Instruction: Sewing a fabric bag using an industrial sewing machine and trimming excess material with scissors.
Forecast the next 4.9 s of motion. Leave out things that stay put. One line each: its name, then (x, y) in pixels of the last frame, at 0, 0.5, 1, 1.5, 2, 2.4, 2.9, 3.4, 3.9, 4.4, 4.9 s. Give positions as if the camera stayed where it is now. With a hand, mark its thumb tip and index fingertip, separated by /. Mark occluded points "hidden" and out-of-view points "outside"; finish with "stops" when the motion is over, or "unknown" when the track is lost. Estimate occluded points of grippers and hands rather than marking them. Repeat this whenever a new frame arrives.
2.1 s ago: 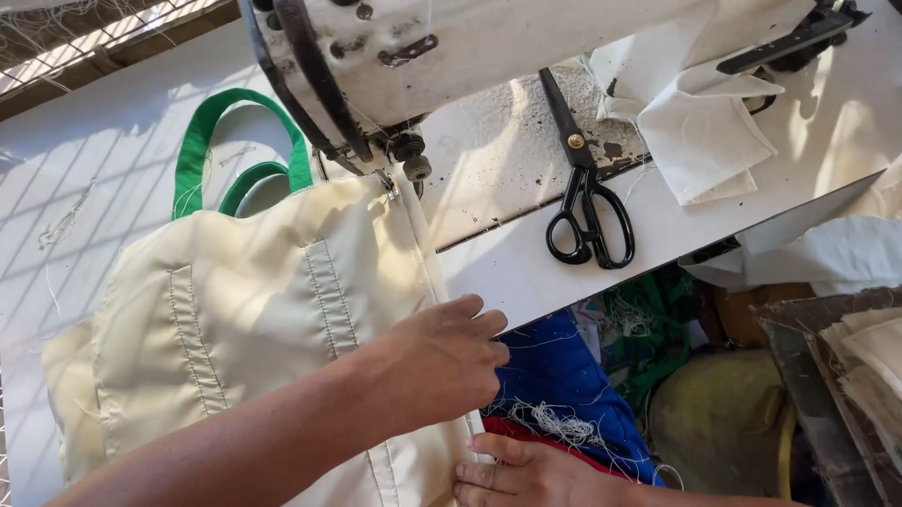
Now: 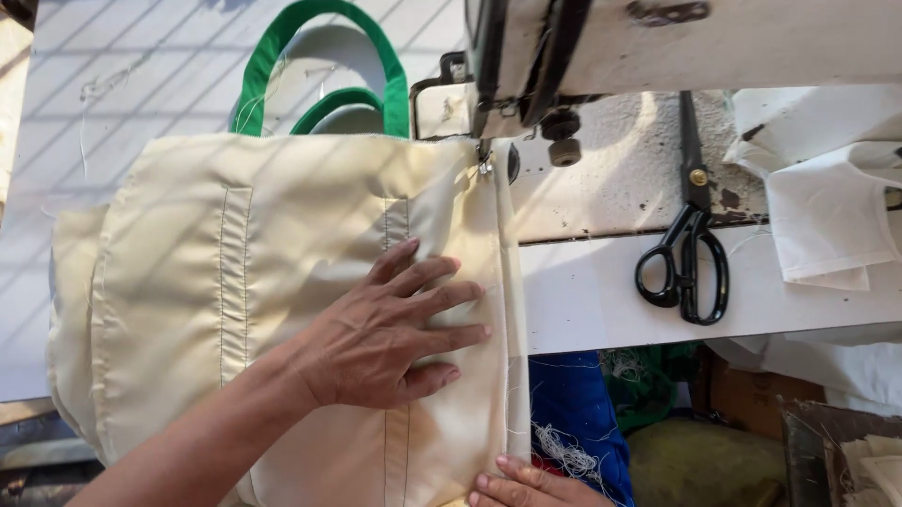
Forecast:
cream fabric bag with green handles: (310, 296) (314, 262) (309, 232) (305, 147) (294, 138) (289, 168) (253, 129) (277, 176) (287, 200) (283, 203) (281, 131)
left hand: (457, 368)/(483, 337) (458, 346)/(486, 314) (456, 293)/(479, 260) (444, 209)/(466, 179) (449, 159)/(469, 166) (484, 279)/(483, 260) (352, 162)/(367, 187) (484, 264)/(480, 274) (475, 302)/(502, 249) (498, 360)/(502, 332) (412, 304)/(437, 271)

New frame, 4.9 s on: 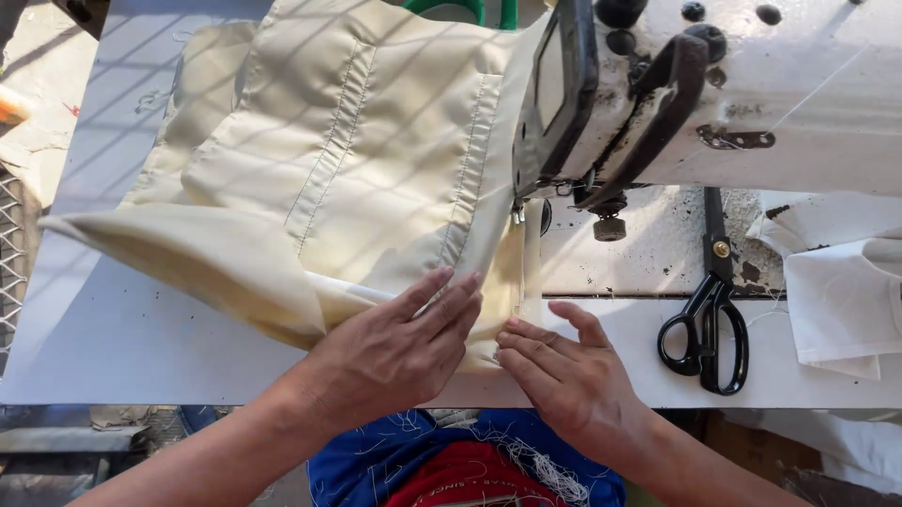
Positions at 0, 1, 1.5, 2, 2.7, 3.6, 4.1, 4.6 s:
cream fabric bag with green handles: (345, 162) (356, 161) (350, 116) (362, 157) (353, 143) (363, 137) (364, 153) (364, 149)
left hand: (451, 338)/(477, 307) (497, 308)/(521, 282) (456, 258)/(469, 213) (554, 352)/(551, 294) (510, 298)/(474, 300) (515, 280)/(492, 277) (502, 310)/(540, 282) (514, 298)/(538, 280)
right hand: (516, 358)/(496, 352) (534, 299)/(516, 289) (523, 259)/(517, 250) (527, 282)/(511, 274) (543, 314)/(536, 299) (556, 323)/(531, 298) (560, 317)/(544, 302) (558, 322)/(525, 290)

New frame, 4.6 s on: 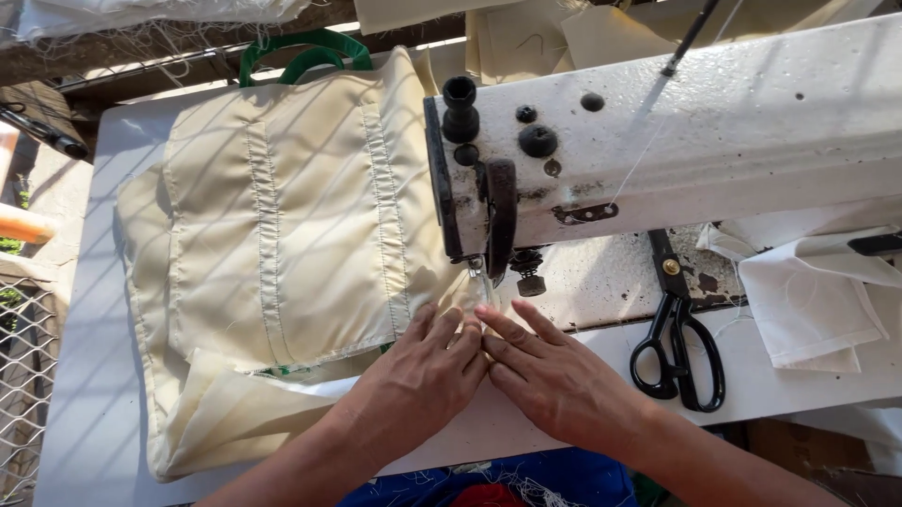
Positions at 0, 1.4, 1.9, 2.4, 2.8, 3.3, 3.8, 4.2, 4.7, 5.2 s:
cream fabric bag with green handles: (296, 253) (282, 222) (326, 188) (308, 185) (293, 231) (285, 253) (293, 246) (303, 249) (307, 224) (315, 225)
left hand: (461, 358)/(481, 337) (377, 326)/(374, 311) (406, 299)/(397, 282) (416, 295)/(383, 246) (374, 310)/(378, 297) (371, 376)/(392, 343) (334, 438)/(370, 374) (447, 350)/(459, 351) (427, 305)/(452, 316) (424, 327)/(424, 292)
right hand: (505, 374)/(469, 350) (494, 307)/(488, 298) (537, 263)/(532, 263) (529, 264)/(523, 262) (505, 339)/(516, 328) (486, 369)/(472, 357) (487, 383)/(487, 383) (497, 370)/(493, 368) (487, 363)/(476, 345) (486, 363)/(471, 359)

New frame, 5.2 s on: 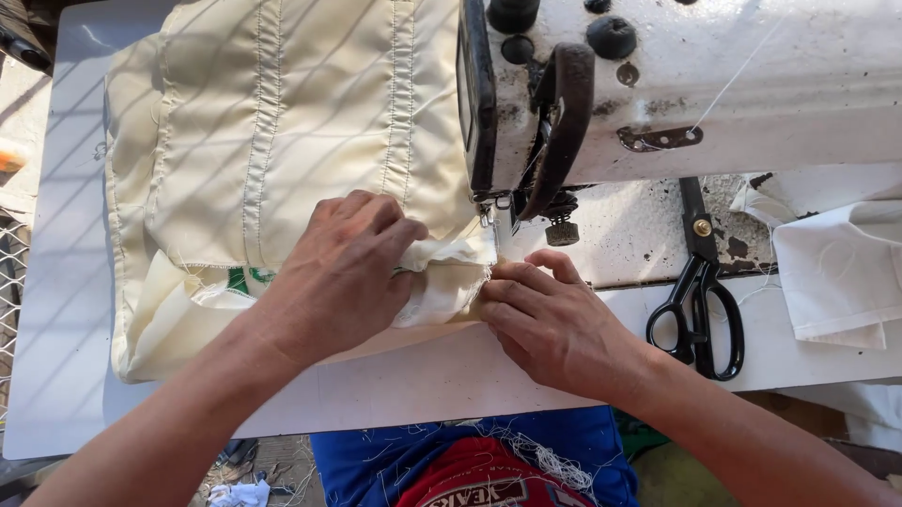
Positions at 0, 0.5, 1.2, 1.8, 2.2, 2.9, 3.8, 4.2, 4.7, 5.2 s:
cream fabric bag with green handles: (303, 148) (313, 154) (313, 172) (297, 170) (295, 178) (291, 184) (290, 180) (290, 178) (293, 181) (298, 186)
left hand: (422, 275)/(424, 236) (412, 229)/(408, 257) (437, 284)/(457, 266) (459, 290)/(452, 298) (468, 294)/(450, 305) (453, 271)/(462, 289) (444, 258)/(461, 265) (462, 280)/(462, 285) (474, 274)/(463, 285) (470, 303)/(463, 301)
right hand: (488, 317)/(473, 312) (490, 303)/(477, 302) (489, 299)/(484, 304) (495, 311)/(485, 305) (503, 315)/(487, 309) (513, 317)/(492, 304) (500, 277)/(489, 260) (495, 277)/(486, 269) (493, 319)/(488, 292) (498, 317)/(491, 289)

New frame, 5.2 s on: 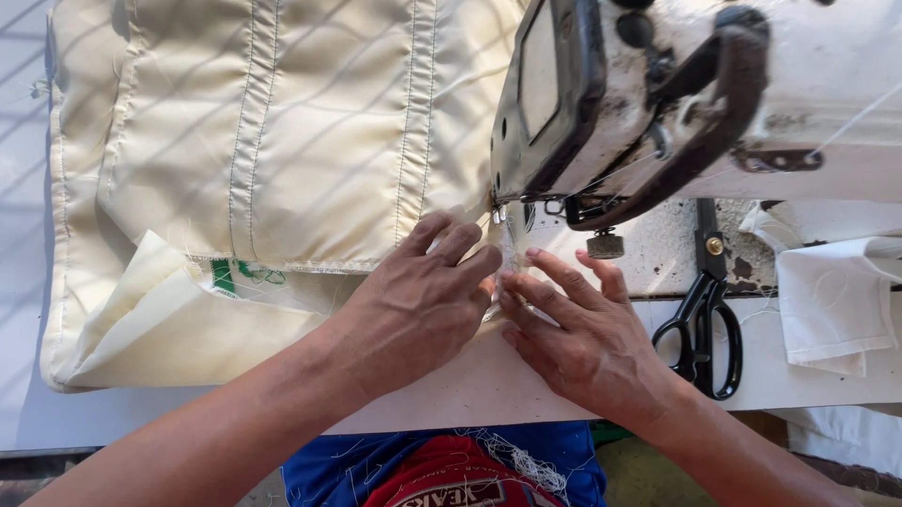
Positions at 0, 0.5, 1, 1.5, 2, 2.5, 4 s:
cream fabric bag with green handles: (289, 155) (289, 142) (272, 128) (262, 135) (239, 114) (179, 131) (188, 155)
left hand: (474, 304)/(465, 300) (466, 272)/(481, 265) (467, 248)/(485, 222) (469, 249)/(491, 224) (253, 363)/(183, 208) (111, 378)/(148, 356) (156, 295)/(122, 230)
right hand: (506, 322)/(501, 292) (504, 315)/(504, 273) (511, 279)/(507, 232) (517, 286)/(510, 231) (361, 343)/(330, 256) (239, 351)/(230, 308) (239, 229)/(227, 221)

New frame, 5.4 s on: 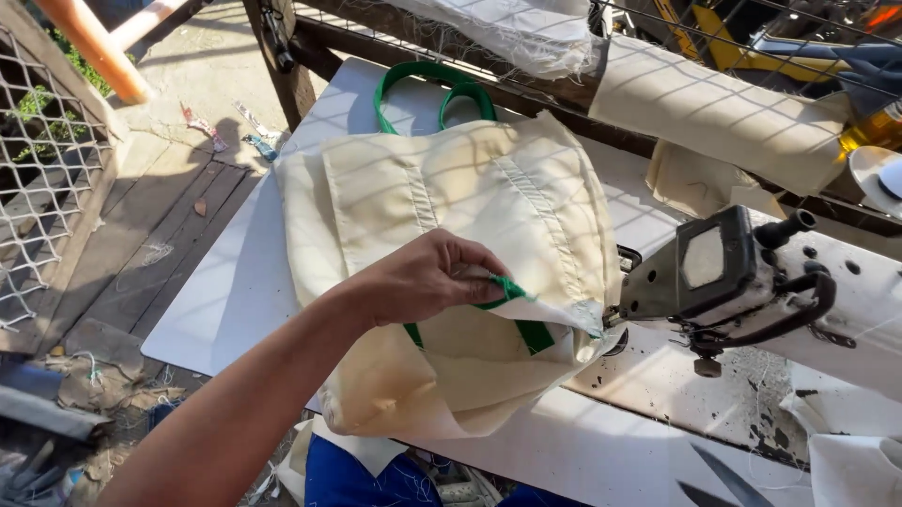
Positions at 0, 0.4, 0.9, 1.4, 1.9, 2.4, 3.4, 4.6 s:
cream fabric bag with green handles: (451, 253) (441, 257) (435, 264) (437, 262) (442, 251) (451, 259) (463, 256) (462, 257)
black tailor scissors: hidden (599, 360) (597, 364) (611, 373) (726, 453) (677, 415) (651, 366) (691, 433)
left hand: (500, 293)/(516, 292) (510, 309)/(525, 302) (511, 312)/(514, 312) (496, 319)/(501, 317) (553, 364)/(580, 338) (570, 289)/(570, 304) (571, 298)/(585, 313) (569, 330)/(582, 329)

